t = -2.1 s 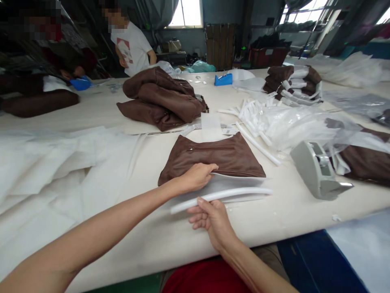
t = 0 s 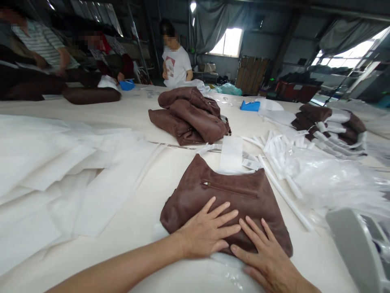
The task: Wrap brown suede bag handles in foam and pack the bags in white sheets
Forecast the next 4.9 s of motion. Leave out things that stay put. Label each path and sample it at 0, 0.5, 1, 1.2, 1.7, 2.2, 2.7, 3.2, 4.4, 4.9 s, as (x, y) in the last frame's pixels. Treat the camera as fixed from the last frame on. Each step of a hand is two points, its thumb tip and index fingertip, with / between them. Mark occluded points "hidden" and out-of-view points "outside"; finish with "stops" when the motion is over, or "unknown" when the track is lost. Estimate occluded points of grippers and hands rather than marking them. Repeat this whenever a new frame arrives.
narrow white wrapping sheet: (232, 155) (232, 155) (234, 153) (236, 152) (234, 194) (236, 202) (236, 202) (237, 201) stops
left hand: (227, 247)/(241, 229) (224, 240)/(237, 228) (224, 236)/(237, 226) (224, 245)/(238, 227) (224, 235)/(226, 224) (223, 231)/(231, 228) (225, 230)/(231, 226) (228, 239)/(233, 226) (225, 247)/(232, 227) (223, 237)/(231, 226)
right hand: (249, 261)/(232, 249) (241, 161)/(241, 157) unknown

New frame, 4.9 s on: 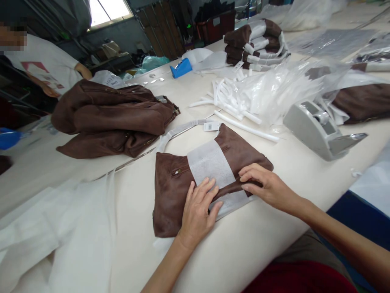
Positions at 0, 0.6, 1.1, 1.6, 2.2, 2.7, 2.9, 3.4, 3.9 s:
right hand: (243, 187)/(242, 186) (240, 186)/(243, 192) (317, 164)/(316, 168) (258, 199)/(243, 189) (235, 203)/(225, 185) (236, 203)/(226, 183) (239, 201)/(231, 187) (238, 200)/(234, 195) (189, 166)/(182, 155)

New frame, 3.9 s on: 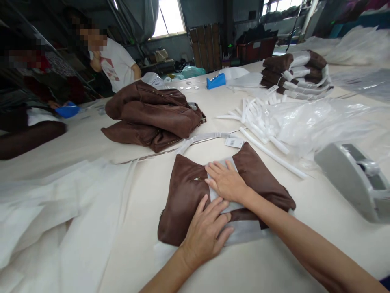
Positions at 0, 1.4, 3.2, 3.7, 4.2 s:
narrow white wrapping sheet: (222, 179) (228, 183) hidden hidden (255, 187)
right hand: (207, 179)/(203, 165) (270, 220)/(265, 216) unknown

